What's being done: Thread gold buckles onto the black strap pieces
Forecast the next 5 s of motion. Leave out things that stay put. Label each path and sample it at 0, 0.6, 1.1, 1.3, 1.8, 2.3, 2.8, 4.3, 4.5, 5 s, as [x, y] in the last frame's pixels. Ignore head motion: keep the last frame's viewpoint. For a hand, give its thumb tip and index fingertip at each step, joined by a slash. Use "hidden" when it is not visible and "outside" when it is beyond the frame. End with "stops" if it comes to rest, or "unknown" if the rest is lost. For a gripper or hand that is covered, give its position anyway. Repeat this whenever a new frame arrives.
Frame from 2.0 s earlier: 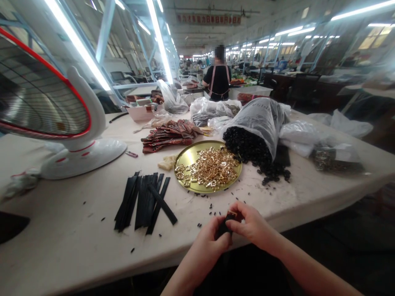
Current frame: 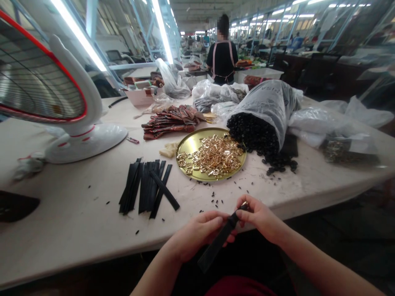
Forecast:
black strap piece: [220, 241] [224, 247] [232, 238] [214, 235] [208, 221] [211, 223] [206, 214] [222, 187] stops
black strap piece: [165, 190] [165, 190] [165, 190] [165, 190] [165, 190] [165, 190] [165, 190] [231, 228] [235, 230] [235, 218]
gold buckle: [244, 206] [246, 213] [241, 221] [241, 205] [238, 204] [239, 209] hidden [245, 187] stops
small black keeper loop: [234, 219] [232, 218] [231, 218] [231, 218] [227, 212] [229, 215] [230, 211] [240, 185] stops
left hand: [229, 221]/[234, 225] [237, 228]/[235, 231] [231, 226]/[234, 234] [225, 217]/[227, 217] [226, 211]/[225, 207] [230, 221]/[227, 210] [229, 217]/[226, 206] [234, 210]/[230, 208] [239, 214]/[234, 211] [238, 204]/[237, 202]
right hand: [236, 214]/[238, 211] [240, 226]/[240, 221] [237, 235]/[235, 226] [233, 214]/[236, 210] [232, 206]/[234, 205] [234, 210]/[235, 209] [233, 208]/[230, 205] [267, 175]/[266, 175] [268, 172]/[267, 174] [246, 179]/[246, 179]

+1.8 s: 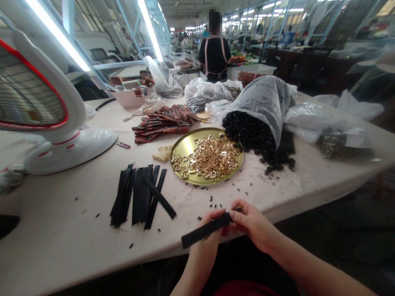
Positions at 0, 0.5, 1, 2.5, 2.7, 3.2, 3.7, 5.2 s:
black strap piece: [207, 229] [210, 232] [205, 222] [219, 190] stops
black strap piece: [160, 197] [160, 197] [160, 197] [232, 240] [235, 241] [233, 223] [232, 199] [227, 193]
gold buckle: [238, 210] [240, 215] hidden [243, 188] stops
small black keeper loop: [226, 218] [229, 221] [229, 217] [238, 187] stops
left hand: [226, 219]/[224, 213] [230, 228]/[227, 216] [229, 225]/[225, 212] [234, 217]/[229, 215] [239, 220]/[234, 218] [238, 209]/[236, 206] [233, 200]/[234, 204] [224, 195]/[225, 190]
right hand: [231, 213]/[234, 211] [234, 217]/[234, 215] [233, 215]/[230, 211] [266, 175]/[264, 175] [266, 172]/[266, 173] [245, 181]/[245, 181] [242, 184]/[242, 186] [225, 200]/[225, 190]

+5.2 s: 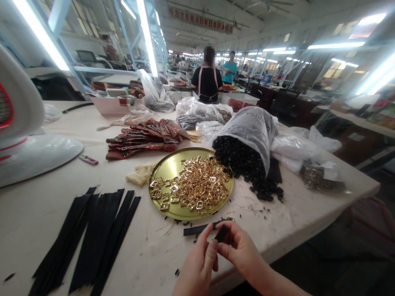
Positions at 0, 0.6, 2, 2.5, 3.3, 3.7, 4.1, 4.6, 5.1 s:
black strap piece: [219, 238] [200, 241] [219, 249] [222, 260] [217, 276] [217, 256] [214, 249] [219, 258] [228, 279]
gold buckle: hidden [224, 187] [222, 240] [222, 250] [225, 256] [215, 257] [211, 255] [214, 262] [225, 284]
left hand: [216, 241]/[216, 230] [204, 227]/[205, 238] unknown
right hand: [217, 248]/[217, 231] [224, 190]/[225, 191] [229, 238]/[222, 228] [228, 250]/[217, 237] [232, 252]/[230, 251] [220, 257]/[220, 259] [217, 247]/[217, 251] [224, 259]/[227, 266] [235, 277]/[235, 289]

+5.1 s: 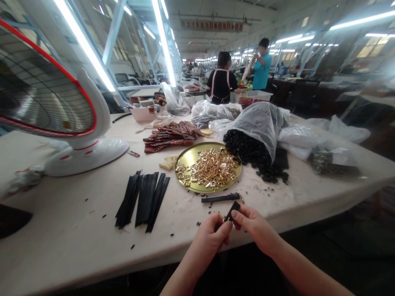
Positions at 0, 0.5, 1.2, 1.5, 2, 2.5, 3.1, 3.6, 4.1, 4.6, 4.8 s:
black strap piece: [229, 216] [226, 214] [222, 204] [219, 199] [222, 204] [220, 209] [222, 205] [218, 201] [222, 207] [223, 217] [225, 224]
gold buckle: [226, 219] [225, 216] [221, 203] hidden hidden hidden hidden hidden [221, 210] [221, 217] [223, 217]
small black keeper loop: hidden hidden hidden hidden [245, 176] [232, 202] [229, 194] [222, 195] [226, 202] [227, 217] hidden
left hand: [231, 222]/[225, 230] [230, 220]/[229, 229] [226, 206]/[223, 203] [225, 199]/[225, 203] [226, 203]/[224, 210] [225, 210]/[223, 216] [224, 207]/[223, 213] [220, 205]/[220, 209] [222, 211]/[221, 201] [222, 217]/[214, 202] [222, 219]/[215, 206]
right hand: [232, 212]/[233, 222] [228, 212]/[230, 217] [230, 205]/[228, 214] [244, 182]/[243, 184] [246, 176]/[244, 175] [233, 202]/[225, 196] [228, 195]/[229, 192] [225, 194]/[225, 194] [226, 202]/[227, 203] [232, 209]/[227, 215] [226, 220]/[220, 214]

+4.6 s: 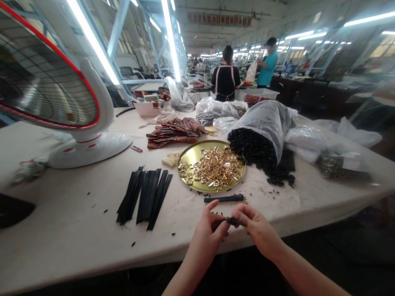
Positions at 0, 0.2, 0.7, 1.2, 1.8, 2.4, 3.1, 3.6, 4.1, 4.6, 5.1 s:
black strap piece: [227, 220] [229, 228] [229, 221] [229, 216] [232, 231] [238, 237] [232, 226] [226, 199] [217, 200] stops
black strap piece: hidden hidden hidden hidden hidden hidden hidden hidden [150, 202] [168, 184] [237, 230]
gold buckle: [226, 220] [227, 220] [237, 209] [239, 206] [246, 225] [243, 223] [240, 222] [240, 204] [238, 201] stops
left hand: [227, 220]/[217, 204] [227, 222]/[219, 208] [230, 225]/[229, 221] [229, 222]/[227, 221] [234, 236]/[232, 228] [235, 244]/[235, 243] [232, 229]/[231, 225] [226, 201]/[226, 198] [162, 183]/[159, 185] [176, 179]/[176, 175] [229, 210]/[227, 200]
right hand: [238, 212]/[232, 218] [231, 224]/[225, 217] [232, 213]/[240, 215] [232, 207]/[230, 206] [236, 226]/[236, 227] [238, 239]/[237, 239] [237, 225]/[236, 223] [238, 199]/[236, 197] [229, 203]/[228, 192] [263, 185]/[259, 178] [269, 181]/[269, 181]

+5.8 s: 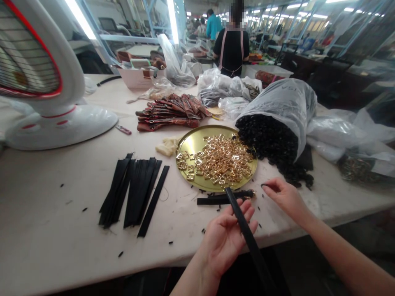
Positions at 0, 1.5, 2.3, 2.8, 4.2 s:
black strap piece: [248, 235] [258, 265] [257, 238] [233, 207] [237, 221]
small black keeper loop: [263, 187] [266, 214] hidden hidden hidden
left hand: [241, 220]/[240, 201] [265, 244]/[272, 243] [258, 234]/[250, 215] [240, 211]/[237, 222] [251, 221]/[243, 221]
right hand: [265, 188]/[265, 186] [269, 219]/[265, 215] [264, 230]/[260, 219] [263, 200]/[258, 191] [256, 226]/[252, 220]

